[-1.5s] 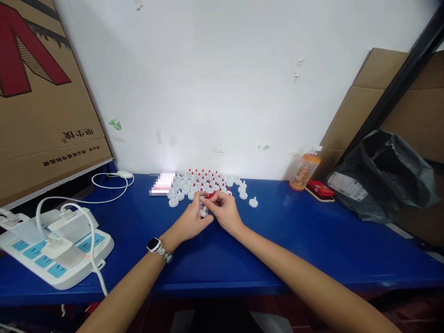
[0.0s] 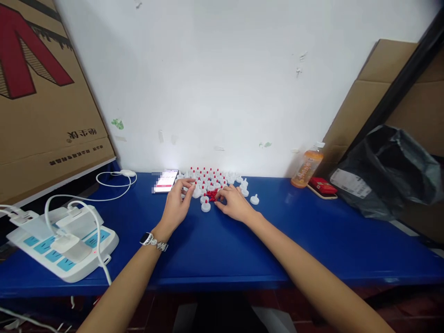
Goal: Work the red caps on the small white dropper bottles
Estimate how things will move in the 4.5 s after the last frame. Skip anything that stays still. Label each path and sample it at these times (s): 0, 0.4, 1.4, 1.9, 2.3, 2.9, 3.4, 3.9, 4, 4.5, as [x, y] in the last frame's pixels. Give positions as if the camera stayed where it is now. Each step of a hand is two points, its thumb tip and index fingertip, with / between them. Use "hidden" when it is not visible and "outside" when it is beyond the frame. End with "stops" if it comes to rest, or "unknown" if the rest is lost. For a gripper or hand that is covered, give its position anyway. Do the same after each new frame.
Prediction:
white dropper bottle top: [185, 189] [204, 203] [206, 206] [208, 210] [207, 209] [205, 206] [193, 190] [193, 199] [193, 199] hidden
white dropper bottle top: hidden hidden hidden hidden hidden hidden hidden [180, 197] [183, 194] [204, 205]
small red cap: hidden hidden [211, 194] [212, 196] [210, 200] [205, 195] [195, 184] hidden hidden hidden
left hand: [195, 186]/[194, 189] [214, 202]/[213, 208] [213, 209]/[213, 192] [212, 214]/[215, 191] [211, 215]/[214, 191] [213, 208]/[210, 185] [177, 192]/[174, 189] [188, 197]/[186, 197] [192, 193]/[191, 194] [204, 196]/[209, 209]
right hand: [216, 203]/[217, 202] [218, 202]/[218, 201] [212, 195]/[211, 198] [210, 198]/[214, 199] [209, 200]/[214, 203] [205, 198]/[209, 200] [198, 188]/[198, 190] [203, 189]/[202, 192] [208, 189]/[207, 192] [221, 192]/[219, 193]

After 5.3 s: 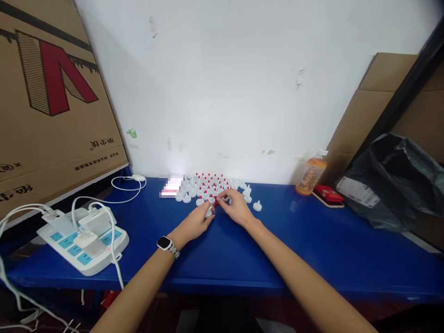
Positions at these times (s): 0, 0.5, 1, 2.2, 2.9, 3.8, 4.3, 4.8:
white dropper bottle top: [209, 212] [210, 216] [209, 218] [216, 203] [217, 203] hidden hidden hidden
small red cap: [216, 198] [213, 206] [210, 206] [216, 197] [217, 197] hidden hidden hidden
left hand: [213, 216]/[214, 214] [212, 222]/[216, 209] [214, 220]/[215, 200] [206, 197]/[205, 195] [209, 204]/[210, 203] [199, 193]/[202, 192] [199, 191]/[199, 193] [198, 190]/[198, 194]
right hand: [218, 201]/[218, 203] [212, 208]/[213, 210] [209, 207]/[215, 213] [218, 197]/[220, 200] [219, 196]/[221, 199] [208, 200]/[205, 199] [216, 198]/[213, 199] [224, 199]/[224, 204]

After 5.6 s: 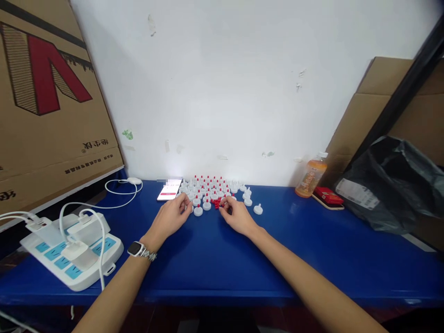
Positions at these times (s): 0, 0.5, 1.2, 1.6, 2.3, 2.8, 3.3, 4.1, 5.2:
white dropper bottle top: hidden hidden [210, 199] [211, 210] [211, 214] [214, 214] [214, 214] [206, 212] [204, 212]
small red cap: hidden hidden hidden hidden [223, 203] [218, 207] [216, 205] [207, 205] hidden
left hand: [192, 204]/[187, 208] [190, 218]/[188, 222] [210, 211]/[206, 193] [217, 212]/[215, 211] [218, 216]/[213, 219] [220, 217]/[217, 219] [219, 216]/[218, 215] [184, 202]/[184, 199] [204, 204]/[203, 195]
right hand: [222, 208]/[221, 207] [193, 191]/[193, 183] [215, 193]/[218, 200] [225, 201]/[223, 203] [224, 206]/[224, 206] [219, 204]/[217, 208] [219, 205]/[217, 211] [208, 209]/[206, 210] [201, 191]/[203, 197]

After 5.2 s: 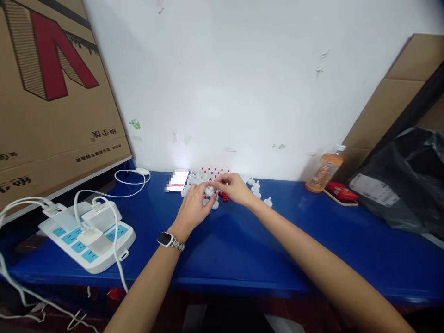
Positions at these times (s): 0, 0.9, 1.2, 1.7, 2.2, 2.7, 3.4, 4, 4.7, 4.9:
white dropper bottle top: [209, 191] [226, 208] [218, 205] [214, 202] [220, 203] [223, 205] [223, 200] [214, 199] stops
small red cap: hidden hidden hidden [233, 192] [232, 197] [229, 198] [227, 194] [214, 191] stops
left hand: [215, 195]/[214, 186] [232, 212]/[229, 212] [224, 208]/[221, 209] [220, 206]/[220, 203] [226, 207]/[225, 206] [230, 209]/[229, 206] [229, 206]/[223, 184] [178, 189]/[178, 188] [181, 192]/[184, 186] [183, 190]/[184, 190]
right hand: [212, 182]/[213, 188] [230, 200]/[230, 201] [231, 200]/[232, 201] [235, 196]/[235, 199] [233, 198]/[232, 199] [230, 197]/[230, 200] [228, 192]/[232, 195] [214, 194]/[213, 192] [188, 186]/[189, 185] [190, 183]/[190, 184]

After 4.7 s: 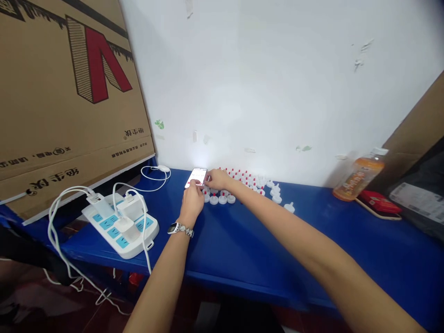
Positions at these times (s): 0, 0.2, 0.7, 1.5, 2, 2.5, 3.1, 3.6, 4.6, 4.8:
white dropper bottle top: hidden hidden [234, 189] [254, 216] [254, 216] [254, 215] [246, 212] [244, 200] [248, 202] [246, 204]
small red cap: hidden hidden hidden hidden hidden [260, 191] [257, 192] [253, 195] stops
left hand: [199, 189]/[202, 183] [202, 187]/[202, 187] [212, 177]/[211, 179] [242, 188]/[243, 189] [242, 199]/[244, 200] [259, 220]/[256, 214] [256, 210]/[256, 206] [253, 203]/[249, 204] [257, 205]/[253, 195] [257, 207]/[254, 194]
right hand: [206, 184]/[206, 183] [208, 181]/[207, 182] [240, 184]/[239, 187] [257, 199]/[255, 200] [245, 200]/[246, 203] [260, 191]/[258, 192] [259, 193]/[255, 195] [256, 195]/[252, 197] [254, 192]/[257, 201] [252, 194]/[256, 198]

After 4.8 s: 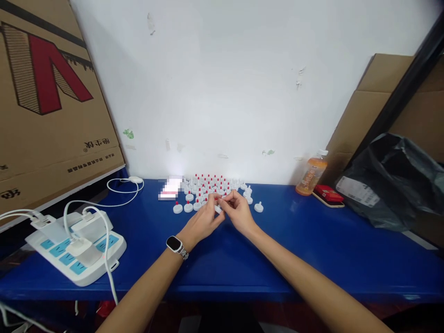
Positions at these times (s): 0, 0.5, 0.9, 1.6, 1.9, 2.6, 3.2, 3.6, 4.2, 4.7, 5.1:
white dropper bottle top: hidden hidden hidden hidden hidden [197, 184] [218, 211] [218, 210] [220, 210] [226, 211] [224, 196]
white dropper bottle top: hidden hidden hidden hidden hidden [189, 184] [207, 212] stops
small red cap: [220, 200] [218, 207] [211, 202] hidden hidden hidden hidden hidden hidden hidden hidden
left hand: [225, 211]/[223, 199] [200, 200]/[201, 200] [195, 197]/[198, 198] [188, 192]/[189, 192] [176, 192]/[177, 191] [187, 180]/[188, 181] [212, 204]/[211, 203] [214, 196]/[213, 198] [221, 210]/[218, 209] [226, 208]/[224, 208] [222, 193]/[221, 195]
right hand: [220, 199]/[224, 203] [221, 211]/[219, 211] [212, 206]/[210, 206] [209, 196]/[208, 195] [199, 186]/[197, 183] [197, 179]/[195, 180] [221, 202]/[219, 202] [229, 203]/[228, 203] [228, 201]/[226, 201] [229, 198]/[226, 197] [230, 194]/[226, 195]

